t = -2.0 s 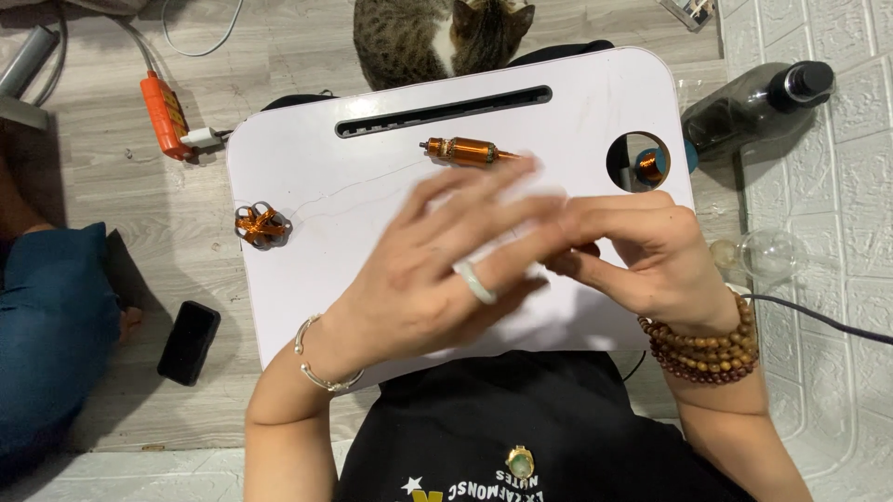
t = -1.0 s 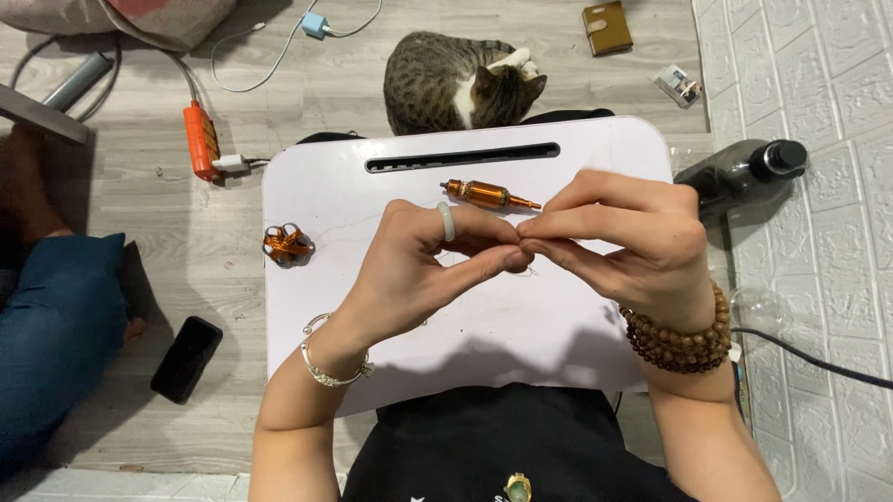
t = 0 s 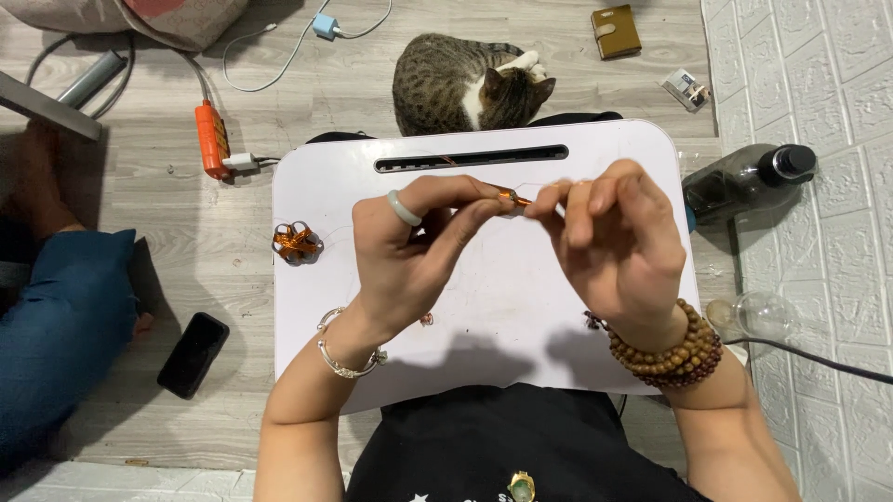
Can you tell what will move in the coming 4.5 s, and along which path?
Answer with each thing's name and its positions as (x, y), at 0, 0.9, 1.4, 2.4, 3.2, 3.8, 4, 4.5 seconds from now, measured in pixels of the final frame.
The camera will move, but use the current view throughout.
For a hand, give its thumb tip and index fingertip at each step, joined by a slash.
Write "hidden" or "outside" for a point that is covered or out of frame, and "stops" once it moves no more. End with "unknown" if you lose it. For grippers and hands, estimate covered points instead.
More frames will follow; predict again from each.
thin copper wire strand: (519, 204) (573, 162) (576, 192) (546, 227) (554, 232) (532, 246) (535, 255) (538, 236)
left hand: (494, 207)/(489, 198) (443, 221)/(425, 124) (551, 409)/(524, 348) (523, 235)/(530, 217) (520, 255)/(522, 245) (515, 245)/(514, 237) (515, 249)/(524, 254) (493, 241)/(501, 246)
right hand: (628, 181)/(600, 210) (648, 123)/(614, 133) (631, 158)/(608, 174) (549, 252)/(550, 215) (588, 208)/(596, 218) (539, 250)/(541, 243) (538, 255)/(540, 260) (570, 233)/(574, 241)

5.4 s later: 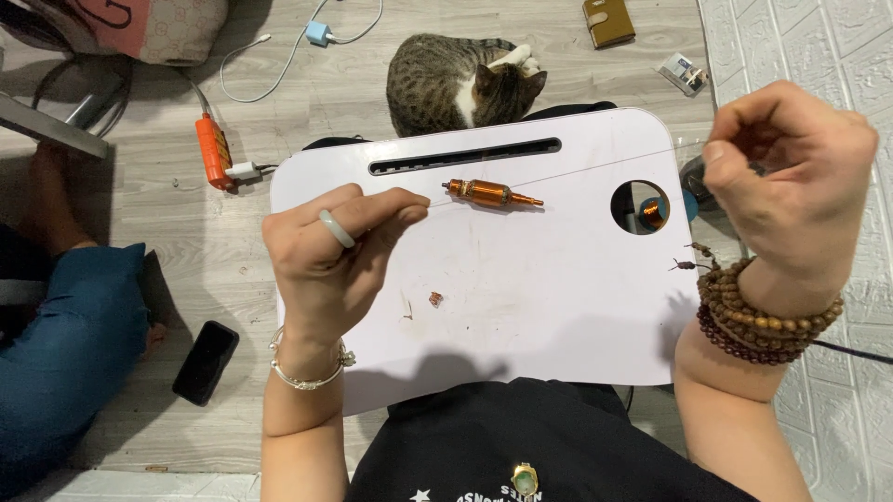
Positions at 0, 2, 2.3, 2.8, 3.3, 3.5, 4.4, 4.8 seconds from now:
thin copper wire strand: (558, 176) (554, 182) (571, 262) (553, 251) (572, 171) (512, 209) (503, 232) (514, 243)
left hand: (417, 208)/(413, 200) (357, 155)/(367, 146) (515, 252)/(511, 201) (513, 247)/(513, 253) (466, 216)/(469, 224) (472, 221)/(479, 220) (488, 222)/(487, 236) (482, 257)/(483, 254)
right hand: (698, 137)/(716, 140) (785, 159)/(790, 157) (594, 223)/(613, 222) (579, 251)/(592, 236) (672, 191)/(687, 155) (569, 251)/(603, 167) (507, 228)/(517, 230) (546, 226)/(547, 229)

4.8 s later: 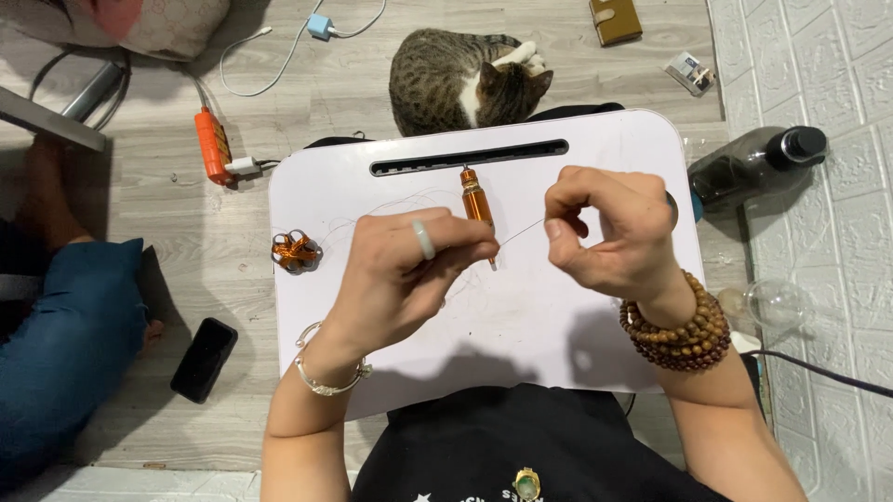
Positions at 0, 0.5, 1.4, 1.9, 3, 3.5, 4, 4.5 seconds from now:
small copper wire bobbin: hidden (468, 300) (576, 175) (689, 142) hidden hidden hidden hidden
thin copper wire strand: (520, 233) (539, 196) (474, 158) (467, 165) hidden hidden (415, 198) (487, 259)
left hand: (489, 246)/(490, 243) (438, 238)/(443, 240) (229, 221)/(248, 226) (172, 252)/(191, 255) unknown
right hand: (553, 216)/(553, 220) (640, 145)/(638, 159) (752, 62)/(747, 87) (781, 55)/(770, 64) unknown

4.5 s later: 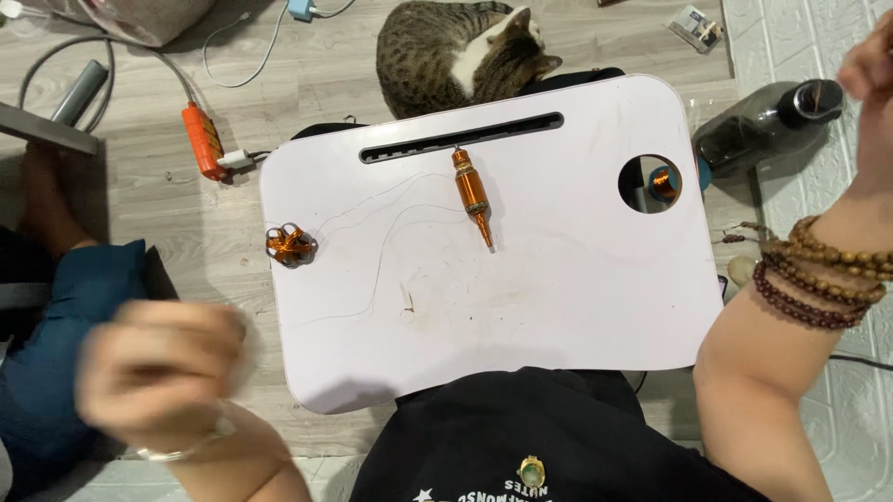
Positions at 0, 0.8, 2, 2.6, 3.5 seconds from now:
copper-wound spindle with pointed tip: (472, 191) (472, 191) (472, 191) (472, 191) (475, 148)
thin copper wire strand: (460, 223) (560, 264) (542, 288) (511, 283) (433, 229)
left hand: (227, 406)/(204, 389) (534, 279)/(556, 259) (525, 285)/(523, 279) (448, 303)/(460, 298) (404, 233)/(414, 234)
right hand: outside/(882, 33) (551, 273)/(558, 268) (548, 297)/(547, 281) (561, 239)/(566, 246) (480, 161)/(467, 144)

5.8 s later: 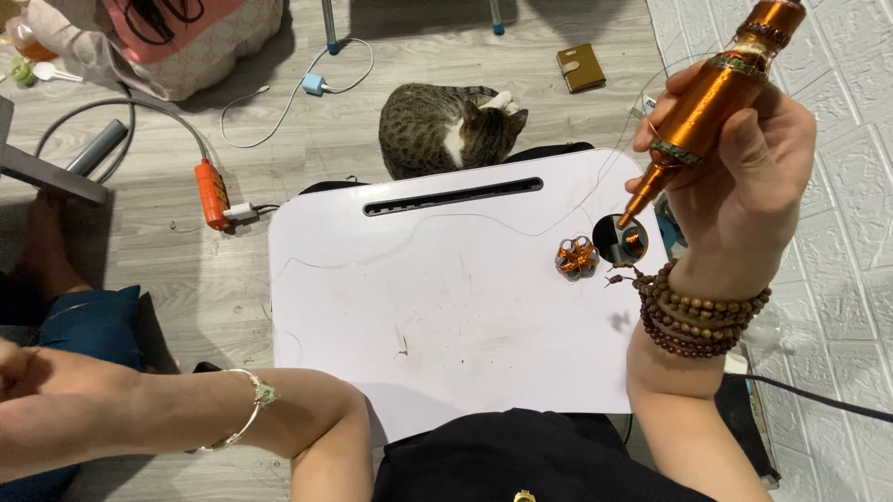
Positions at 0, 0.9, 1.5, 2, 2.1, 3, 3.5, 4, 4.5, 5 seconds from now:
copper-wound spindle with pointed tip: (709, 109) (595, 146) (566, 171) (556, 178) (555, 181) (541, 195) (533, 196) (534, 203) (525, 207) (536, 191)
thin copper wire strand: (446, 218) (463, 231) (509, 240) (499, 239) (500, 240) (481, 232) (475, 231) (457, 225) (458, 227) (486, 230)
left hand: outside/(11, 429) (444, 232)/(438, 232) (504, 243)/(498, 237) (504, 249)/(498, 247) (500, 245)/(495, 248) (473, 237)/(467, 243) (473, 236)/(467, 250) (467, 235)/(458, 265) (464, 237)/(452, 267) (489, 238)/(482, 230)
right hand: (736, 121)/(687, 92) (600, 166)/(601, 108) (574, 198)/(561, 138) (564, 211)/(548, 143) (561, 212)/(551, 144) (528, 236)/(550, 164) (515, 238)/(543, 167) (514, 242)/(546, 170) (509, 243)/(542, 173) (531, 225)/(541, 155)

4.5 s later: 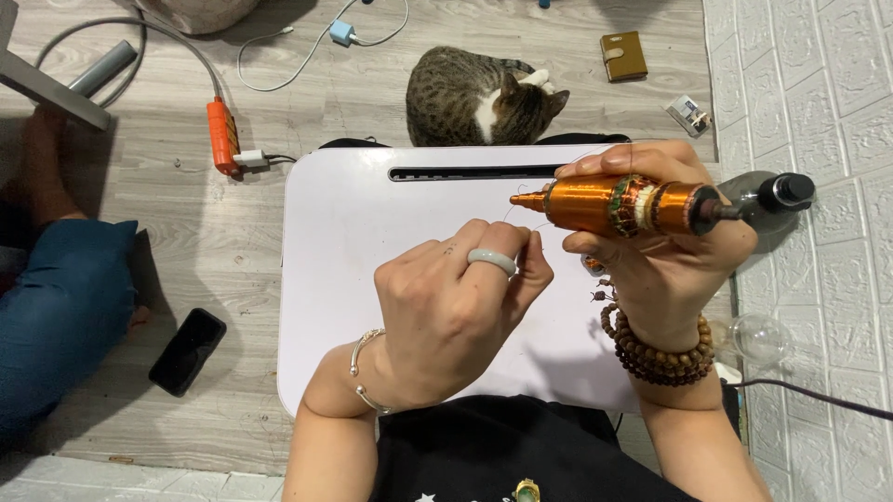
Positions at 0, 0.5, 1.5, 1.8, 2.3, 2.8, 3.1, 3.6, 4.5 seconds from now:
copper-wound spindle with pointed tip: (597, 205) (612, 189) (629, 181) (631, 182) (632, 188) (635, 188) (635, 193) (634, 247) (659, 258)
thin copper wire strand: (516, 216) (548, 224) (573, 212) (568, 227) (569, 229) (565, 231) (564, 242) (553, 287) (576, 271)
left hand: (520, 228)/(504, 258) (553, 233)/(545, 223) (575, 232)/(570, 211) (573, 238)/(565, 227) (569, 240)/(564, 226) (566, 243)/(558, 230) (560, 252)/(554, 243) (551, 274)/(546, 273) (566, 259)/(566, 259)
right hand: (571, 241)/(622, 170) (602, 226)/(619, 150) (624, 207)/(639, 144) (632, 205)/(644, 149) (632, 216)/(640, 155) (632, 221)/(645, 155) (640, 233)/(633, 158) (657, 289)/(602, 204) (689, 302)/(622, 211)

